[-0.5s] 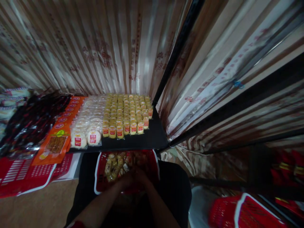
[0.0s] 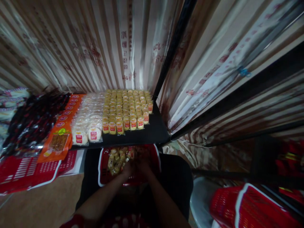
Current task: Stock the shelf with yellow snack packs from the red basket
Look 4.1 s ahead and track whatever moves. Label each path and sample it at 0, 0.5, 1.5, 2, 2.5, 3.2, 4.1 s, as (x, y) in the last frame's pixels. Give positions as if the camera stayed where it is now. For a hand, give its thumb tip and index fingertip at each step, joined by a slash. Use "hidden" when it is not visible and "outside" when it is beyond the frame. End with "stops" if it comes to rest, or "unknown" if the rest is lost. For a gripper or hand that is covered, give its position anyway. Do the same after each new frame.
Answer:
yellow snack pack: hidden (133, 160) (143, 155) (150, 140) (158, 115) (154, 108) (152, 109)
left hand: (137, 165)/(138, 162) (132, 166)/(132, 156) (141, 149)/(143, 148) (147, 138)/(150, 133) (156, 115)/(159, 109) (153, 107)/(155, 106) (152, 107)/(152, 108)
right hand: (137, 162)/(133, 161) (139, 162)/(137, 158) (147, 159)/(145, 149) (155, 145)/(158, 135) (157, 127)/(160, 117) (154, 119)/(156, 110) (152, 115)/(153, 106)

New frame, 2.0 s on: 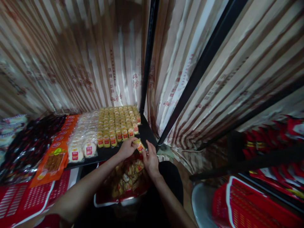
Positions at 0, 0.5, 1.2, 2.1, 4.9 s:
yellow snack pack: (139, 146) (143, 125) (140, 120) (140, 121) (139, 122)
left hand: (137, 145)/(139, 141) (142, 124)/(144, 120) (139, 119)/(141, 118) (139, 119)/(139, 120) (112, 171)/(115, 167)
right hand: (143, 150)/(145, 141) (144, 134)/(145, 126) (142, 129)/(143, 121) (140, 126)/(140, 118) (123, 175)/(120, 168)

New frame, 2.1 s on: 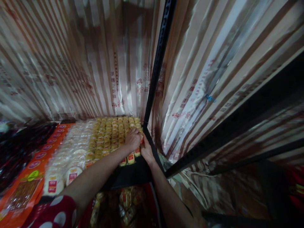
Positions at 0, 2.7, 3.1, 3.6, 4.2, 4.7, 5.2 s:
yellow snack pack: hidden hidden (122, 198) (133, 186) (141, 178) (148, 154) (145, 144)
left hand: (141, 136)/(141, 137) (99, 214)/(105, 204) (114, 205)/(117, 192) (129, 188)/(128, 184) (135, 190)/(132, 185) (138, 180)/(143, 174) (137, 172)/(144, 166)
right hand: (142, 144)/(143, 133) (115, 217)/(111, 203) (123, 211)/(123, 200) (139, 200)/(140, 188) (142, 184)/(142, 176) (150, 156)/(151, 147) (147, 146)/(146, 138)

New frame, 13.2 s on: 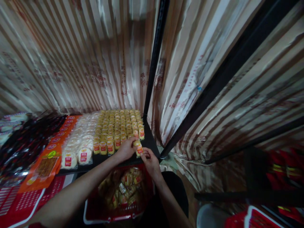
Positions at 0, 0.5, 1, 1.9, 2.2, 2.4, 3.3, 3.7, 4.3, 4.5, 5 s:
yellow snack pack: (142, 133) (142, 133) (142, 133) (142, 133) (142, 133) (142, 133) (142, 133) (142, 135) (142, 137) (142, 134) (143, 115)
yellow snack pack: (138, 148) (142, 121) (146, 110) (144, 114) (144, 115) (144, 115) (145, 115) (145, 115) (145, 115) (145, 115) hidden
left hand: (136, 146)/(139, 139) (140, 120)/(141, 115) (144, 110)/(147, 107) (142, 112)/(143, 112) (142, 113)/(143, 111) (147, 113)/(148, 111) (175, 195)/(173, 192) (139, 140)/(143, 137) (140, 135)/(141, 130) (141, 132)/(142, 129) (141, 113)/(142, 108)
right hand: (142, 153)/(142, 149) (144, 134)/(146, 128) (142, 133)/(143, 128) (142, 133)/(143, 128) (142, 133)/(145, 127) (145, 131)/(147, 125) (137, 146)/(131, 143) (143, 140)/(145, 132) (145, 136)/(144, 134) (148, 136)/(146, 132) (143, 137)/(143, 129)

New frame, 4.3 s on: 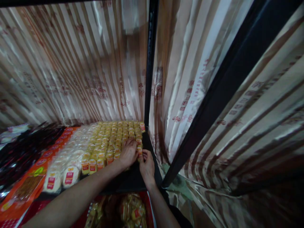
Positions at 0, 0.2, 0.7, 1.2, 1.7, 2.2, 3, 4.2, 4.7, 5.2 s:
yellow snack pack: (140, 153) (140, 150) (142, 127) (144, 127) (144, 128) stops
yellow snack pack: (126, 161) (126, 161) (126, 161) (126, 161) (126, 161) (126, 161) (126, 161) (126, 161) (125, 161) (127, 152)
left hand: (136, 151)/(138, 146) (137, 148)/(138, 144) (138, 124)/(139, 119) (141, 126)/(146, 123) (142, 125)/(145, 125) (142, 126)/(144, 126) (138, 142)/(139, 140) (118, 161)/(123, 153) (119, 159)/(123, 155) (125, 156)/(127, 145)
right hand: (142, 153)/(141, 151) (145, 153)/(144, 147) (140, 154)/(141, 144) (140, 155)/(142, 144) (140, 155)/(142, 144) (140, 154)/(142, 144) (143, 153)/(142, 145) (129, 161)/(128, 158) (128, 162)/(128, 155) (130, 157)/(130, 151)

